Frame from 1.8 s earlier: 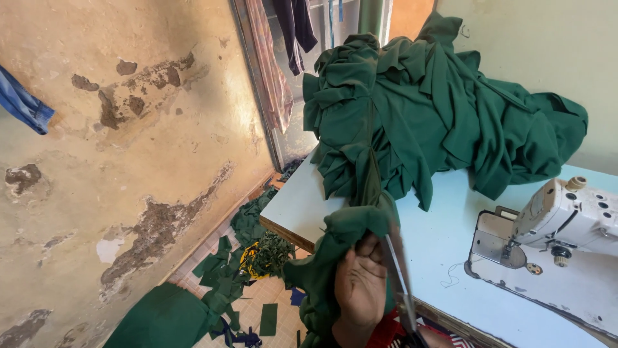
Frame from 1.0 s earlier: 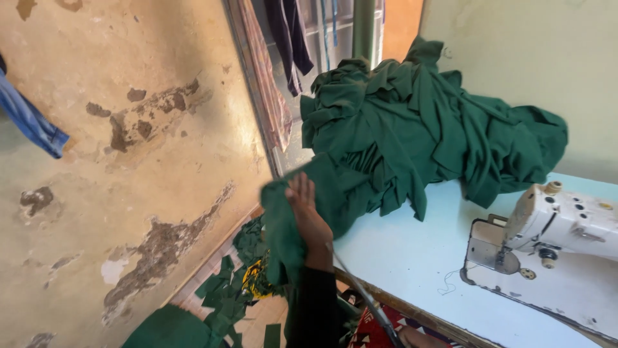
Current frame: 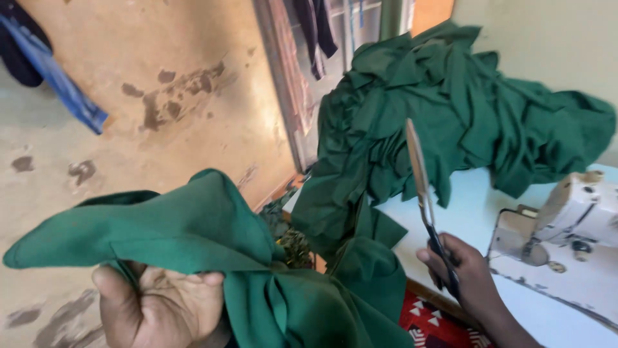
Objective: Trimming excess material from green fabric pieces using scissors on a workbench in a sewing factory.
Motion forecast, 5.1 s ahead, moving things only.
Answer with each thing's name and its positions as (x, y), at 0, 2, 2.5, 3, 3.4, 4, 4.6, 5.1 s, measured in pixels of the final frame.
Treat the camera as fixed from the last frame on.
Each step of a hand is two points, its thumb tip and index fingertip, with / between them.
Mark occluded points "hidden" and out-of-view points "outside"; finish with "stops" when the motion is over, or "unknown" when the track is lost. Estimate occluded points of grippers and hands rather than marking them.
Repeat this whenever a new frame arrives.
large black-handled scissors: (428, 215) hidden (428, 296) (406, 298) (386, 316) (402, 308) (400, 303) (367, 296)
chain of green fabric pieces: (212, 242) (386, 214) (384, 219) (378, 240) (364, 260) (298, 223) (361, 227) (285, 215)
left hand: (108, 282)/(138, 236) (379, 223)/(415, 199) (390, 234)/(414, 204) (395, 251)/(397, 235) (363, 230)/(383, 246) (314, 222)/(336, 213) (351, 230)/(390, 207) (275, 239)/(282, 198)

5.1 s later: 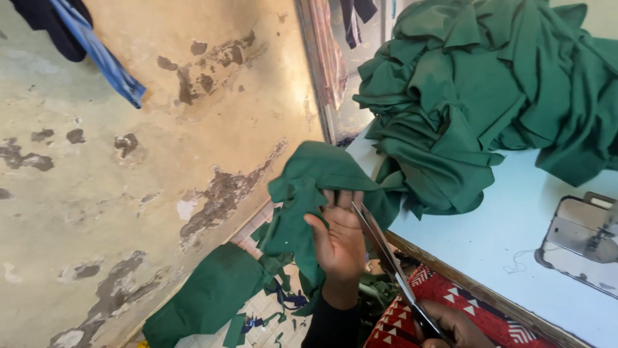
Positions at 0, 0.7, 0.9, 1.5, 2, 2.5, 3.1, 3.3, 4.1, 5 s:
large black-handled scissors: (400, 278) (401, 276) (400, 282) (388, 284) (385, 301) (409, 291) (467, 255) (452, 262) (411, 296) (418, 292)
chain of green fabric pieces: (319, 193) (352, 200) (338, 196) (351, 231) (331, 238) (273, 226) (290, 206) (264, 225) (391, 199) (366, 195)
left hand: (308, 217)/(315, 175) (335, 231)/(353, 192) (322, 233)/(329, 204) (371, 233)/(360, 228) (354, 220)/(362, 230) (237, 223)/(261, 217) (207, 213)/(228, 203) (228, 225)/(240, 215) (338, 222)/(386, 218) (347, 237)/(384, 202)
right hand: (418, 337)/(407, 317) (399, 327)/(424, 329) (405, 335)/(405, 326) (389, 330)/(405, 329) outside/(411, 330) (410, 334)/(434, 339) (464, 314)/(467, 313) (454, 320)/(448, 312) (443, 330)/(443, 336) outside/(430, 343)

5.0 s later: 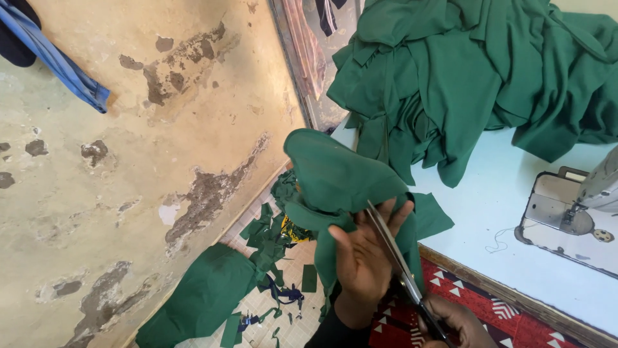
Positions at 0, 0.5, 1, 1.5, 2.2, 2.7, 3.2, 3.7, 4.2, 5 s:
large black-handled scissors: (408, 280) (401, 280) (366, 296) (347, 313) (369, 280) (388, 282) (392, 275) (390, 276) (388, 280) (360, 294)
chain of green fabric pieces: (348, 189) (334, 188) (330, 228) (322, 250) (256, 205) (340, 207) (316, 207) (317, 207) (311, 221) (282, 220)
left hand: (331, 233)/(367, 194) (322, 233)/(347, 187) (342, 234)/(345, 224) (289, 257)/(321, 259) (257, 220)/(282, 193) (315, 223)/(356, 196) (305, 230)/(329, 190) (309, 234)/(344, 199) (305, 244)/(328, 209) (280, 210)/(289, 194)
right hand: (415, 338)/(422, 329) (407, 333)/(429, 331) (376, 344)/(393, 334) outside/(389, 337) (382, 325)/(392, 322) (391, 328)/(415, 325) (404, 328)/(409, 327) (390, 317)/(417, 323) (404, 327)/(392, 328) (375, 339)/(401, 335)

